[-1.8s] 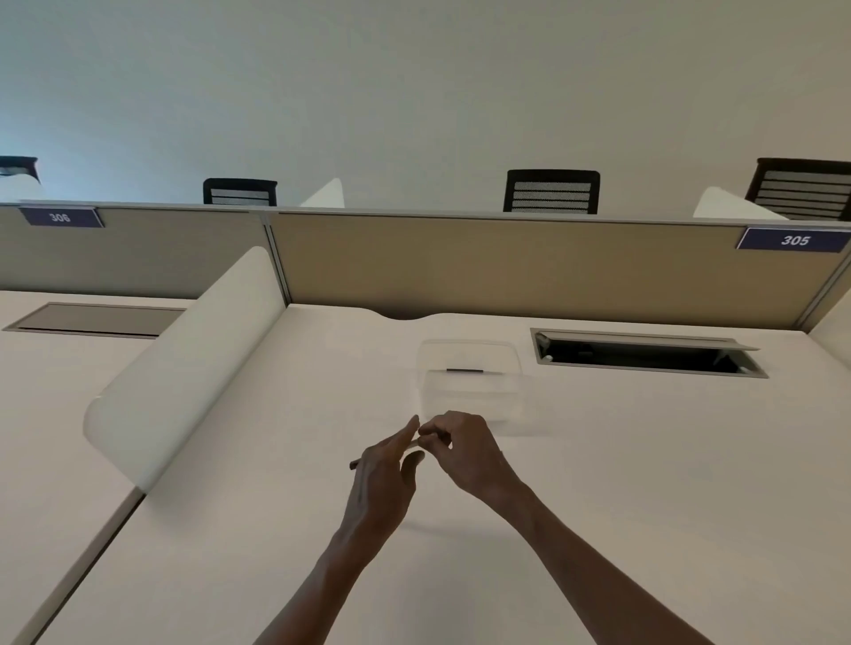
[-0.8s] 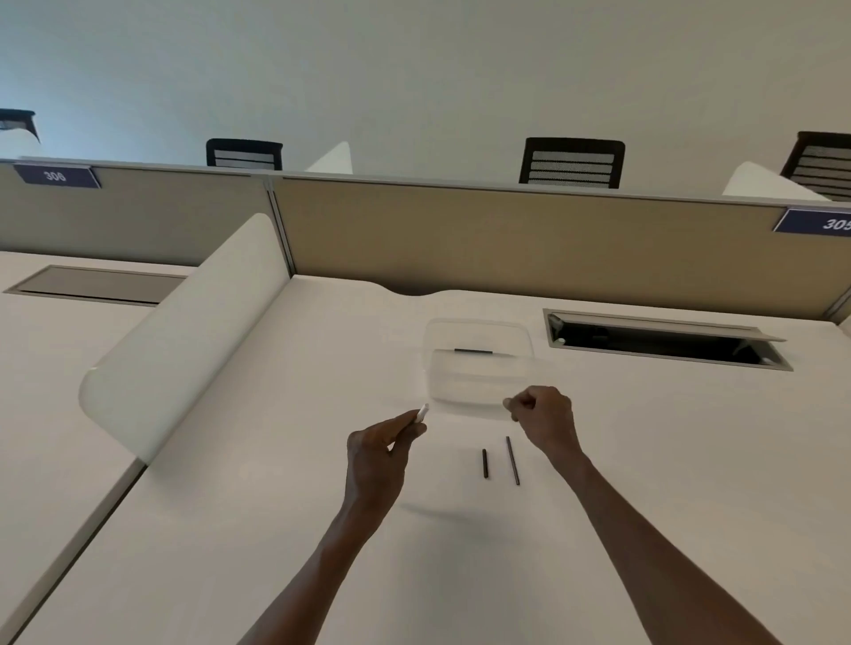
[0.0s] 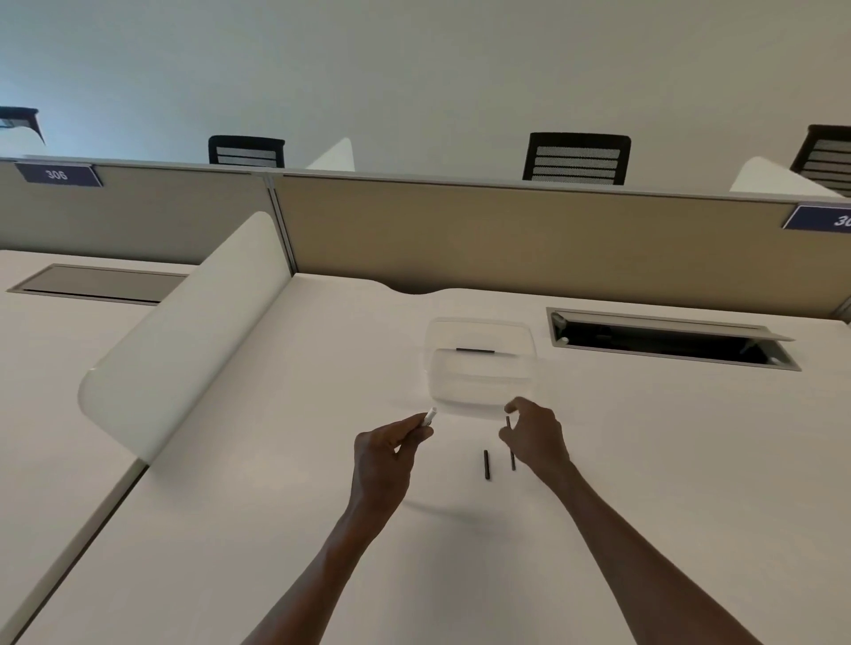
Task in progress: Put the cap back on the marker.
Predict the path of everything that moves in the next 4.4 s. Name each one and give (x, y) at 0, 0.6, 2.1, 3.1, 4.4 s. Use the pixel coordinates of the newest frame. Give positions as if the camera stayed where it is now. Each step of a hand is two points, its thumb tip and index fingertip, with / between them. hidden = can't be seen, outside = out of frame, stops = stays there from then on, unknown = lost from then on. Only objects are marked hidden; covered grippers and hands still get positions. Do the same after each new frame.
long thin dark refill: (511, 443) (464, 375) hidden hidden hidden
short black pen piece: (487, 464) (487, 464) (487, 464) (489, 450) (451, 409)
right hand: (508, 432)/(509, 415) (468, 361)/(468, 339) (501, 427)/(504, 436) (495, 460)/(497, 467) (462, 403)/(452, 401)

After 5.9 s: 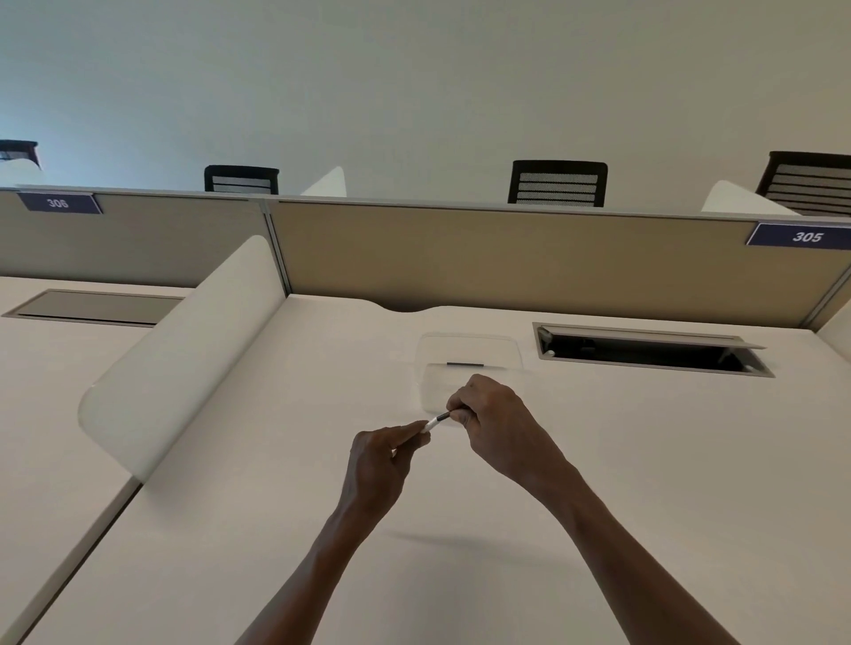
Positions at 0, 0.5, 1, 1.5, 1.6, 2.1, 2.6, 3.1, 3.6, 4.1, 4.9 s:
white marker with black cap: (420, 431) (420, 431) (421, 436) (427, 434) (426, 433) (428, 436) (413, 421) (403, 413) (385, 398) stops
left hand: (419, 439)/(424, 423) (421, 436)/(426, 420) (421, 442)/(427, 425) (429, 438)/(438, 420) (430, 438)/(438, 420) (421, 440)/(434, 424) (431, 432)/(432, 406) (427, 404)/(441, 417) (418, 402)/(426, 402) stops
right hand: (457, 408)/(450, 411) (459, 404)/(453, 407) (457, 415)/(444, 411) (452, 425)/(445, 417) (457, 422)/(449, 418) (448, 426)/(461, 441) (458, 415)/(466, 437) (452, 414)/(459, 427) (441, 395)/(440, 430) (434, 410)/(444, 414) (435, 407)/(452, 426)

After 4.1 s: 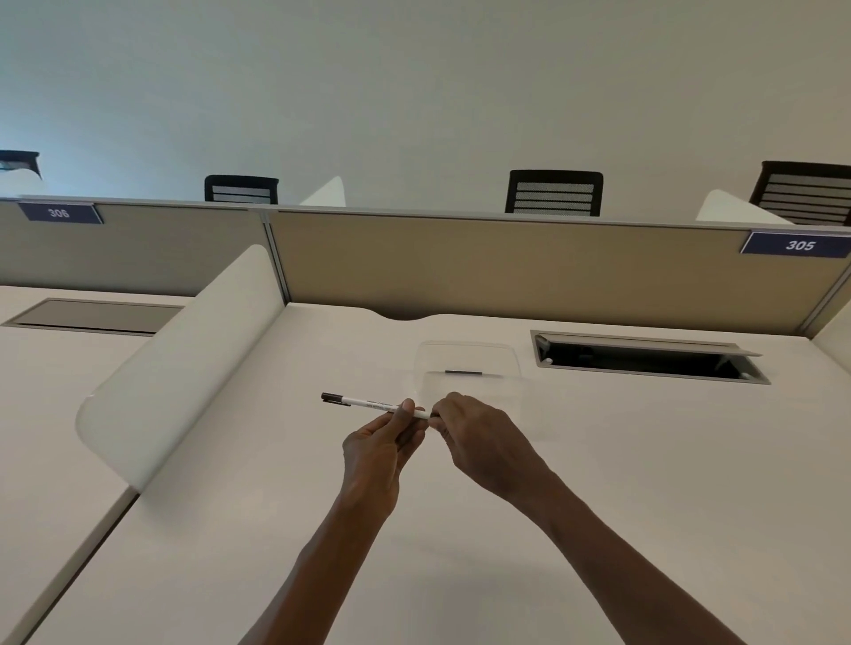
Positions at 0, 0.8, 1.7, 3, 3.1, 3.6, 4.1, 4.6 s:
white marker with black cap: (382, 407) (383, 404) (379, 401) (381, 395) (381, 397) (375, 391) (400, 404) (479, 394)
left hand: (412, 406)/(419, 409) (413, 406)/(422, 408) (412, 404)/(422, 409) (412, 398)/(421, 404) (412, 399)/(421, 404) (408, 395)/(420, 400) (423, 390)/(432, 400) (439, 414)/(440, 441)
right hand: (432, 419)/(442, 422) (433, 415)/(450, 434) (437, 406)/(438, 432) (431, 415)/(450, 429) (428, 402)/(445, 428) (433, 389)/(424, 429) (425, 398)/(429, 390) (488, 340)/(475, 342)

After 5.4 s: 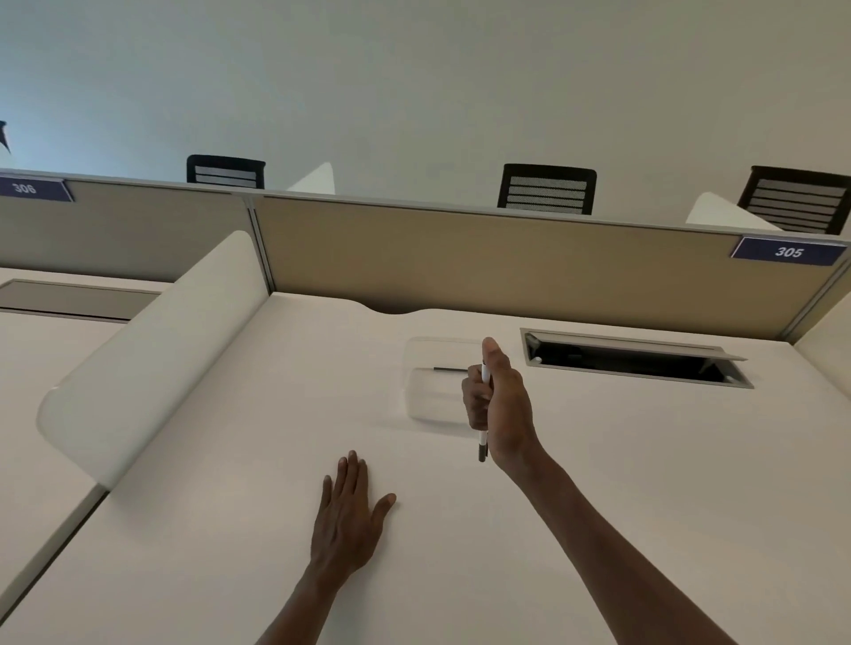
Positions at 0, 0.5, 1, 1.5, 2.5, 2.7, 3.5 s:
white marker with black cap: (485, 406) (475, 419) (472, 418) (458, 406) (444, 428) (442, 445) (445, 478)
left hand: (387, 492)/(353, 456) (388, 492)/(354, 457) (388, 492)/(354, 457) (388, 484)/(357, 457) (391, 417)/(393, 400) (396, 406)/(402, 388) (419, 426)/(423, 415)
right hand: (487, 340)/(498, 393) (481, 364)/(485, 398) (479, 353)/(476, 399) (486, 350)/(478, 391) (471, 430)/(455, 434) (453, 449)/(447, 457) (443, 487)/(452, 491)

